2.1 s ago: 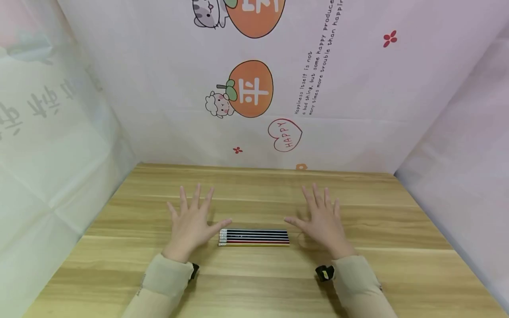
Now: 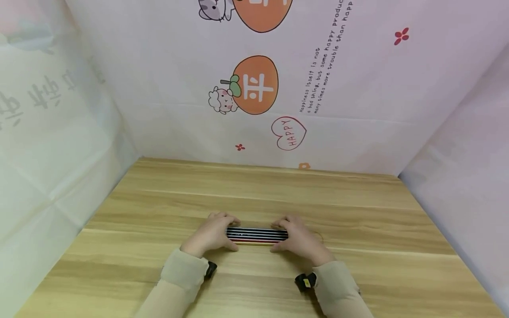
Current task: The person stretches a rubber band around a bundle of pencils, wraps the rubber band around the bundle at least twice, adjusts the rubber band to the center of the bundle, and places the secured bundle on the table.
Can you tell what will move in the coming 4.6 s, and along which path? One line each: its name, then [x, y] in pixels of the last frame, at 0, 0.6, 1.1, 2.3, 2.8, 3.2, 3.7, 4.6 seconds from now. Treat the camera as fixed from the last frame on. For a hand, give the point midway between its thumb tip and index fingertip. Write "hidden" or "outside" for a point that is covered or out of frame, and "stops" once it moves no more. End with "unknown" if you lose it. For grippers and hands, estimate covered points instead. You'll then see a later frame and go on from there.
bundle of pencils: [255, 237] [257, 238] [257, 238] [256, 233] [256, 230] [256, 228] [255, 227] [257, 220]
left hand: [245, 236] [243, 240] [240, 241] [239, 238] [239, 235] [240, 234] [242, 236] [250, 214]
right hand: [275, 237] [280, 239] [281, 241] [281, 239] [275, 228] [276, 225] [277, 225] [283, 221]

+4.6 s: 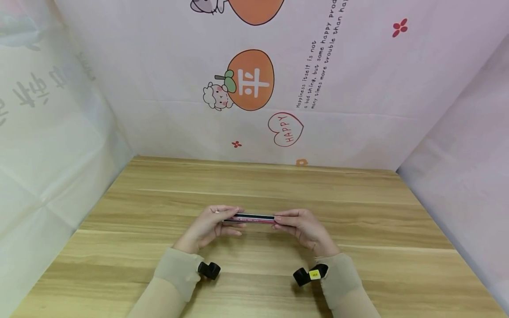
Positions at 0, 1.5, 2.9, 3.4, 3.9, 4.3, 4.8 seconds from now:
tan rubber band: [315, 236] [315, 236] [315, 236] [309, 240] [308, 241] [304, 240] [301, 218]
right hand: [280, 219] [290, 213] [315, 227] [314, 230] [314, 232] [312, 228] [305, 209]

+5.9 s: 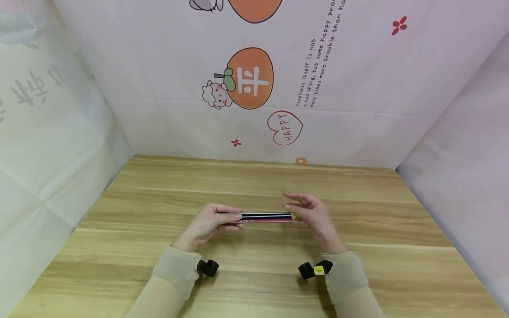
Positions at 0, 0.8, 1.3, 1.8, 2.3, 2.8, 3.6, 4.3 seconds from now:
bundle of pencils: [256, 217] [254, 213] [259, 217] [261, 221] [265, 225] [264, 224] [263, 210] [258, 204]
tan rubber band: [292, 211] [289, 208] [283, 215] [281, 218] [285, 216] [287, 220] [283, 206] [278, 199]
left hand: [247, 216] [243, 212] [249, 215] [253, 218] [256, 223] [256, 222] [254, 210] [247, 205]
right hand: [291, 201] [288, 204] [278, 205] [277, 206] [280, 202] [284, 199] [282, 203] [289, 193]

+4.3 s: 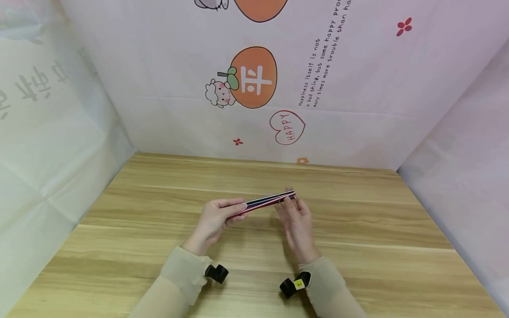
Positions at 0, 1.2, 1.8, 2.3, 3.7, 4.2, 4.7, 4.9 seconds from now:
bundle of pencils: [260, 203] [258, 214] [259, 218] [266, 229] [269, 209] [266, 205] stops
tan rubber band: [280, 199] [280, 207] [279, 214] [283, 231] [287, 204] [284, 199] stops
left hand: [249, 204] [249, 212] [249, 215] [254, 224] [259, 210] [254, 208] [250, 202] [252, 203]
right hand: [291, 193] [280, 202] [274, 209] [272, 220] [292, 203] [298, 199] [297, 190] [297, 189]

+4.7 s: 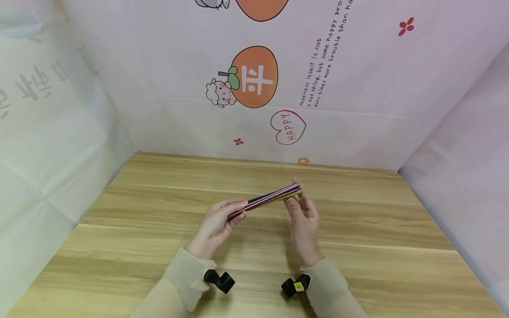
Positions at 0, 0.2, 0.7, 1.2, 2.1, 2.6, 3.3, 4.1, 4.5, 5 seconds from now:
bundle of pencils: [264, 201] [264, 202] [259, 207] [260, 208] [263, 211] [263, 215] [263, 217] [262, 216] [262, 218] [261, 221]
tan rubber band: [283, 194] [284, 195] [277, 202] [279, 205] [280, 210] [274, 214] [274, 216] [271, 216] [270, 219] [268, 221]
left hand: [250, 203] [252, 203] [246, 206] [248, 207] [252, 209] [255, 212] [256, 214] [255, 213] [256, 215] [259, 217]
right hand: [298, 190] [298, 189] [285, 198] [287, 203] [284, 210] [276, 216] [278, 219] [279, 217] [275, 219] [271, 221]

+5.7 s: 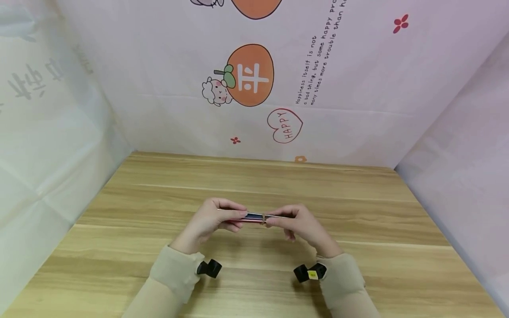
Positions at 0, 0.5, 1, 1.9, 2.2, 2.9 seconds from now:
left hand: [252, 213] [251, 211] [247, 212] [236, 208] [235, 211] [237, 214]
right hand: [271, 219] [270, 217] [283, 211] [294, 212] [295, 214] [295, 217]

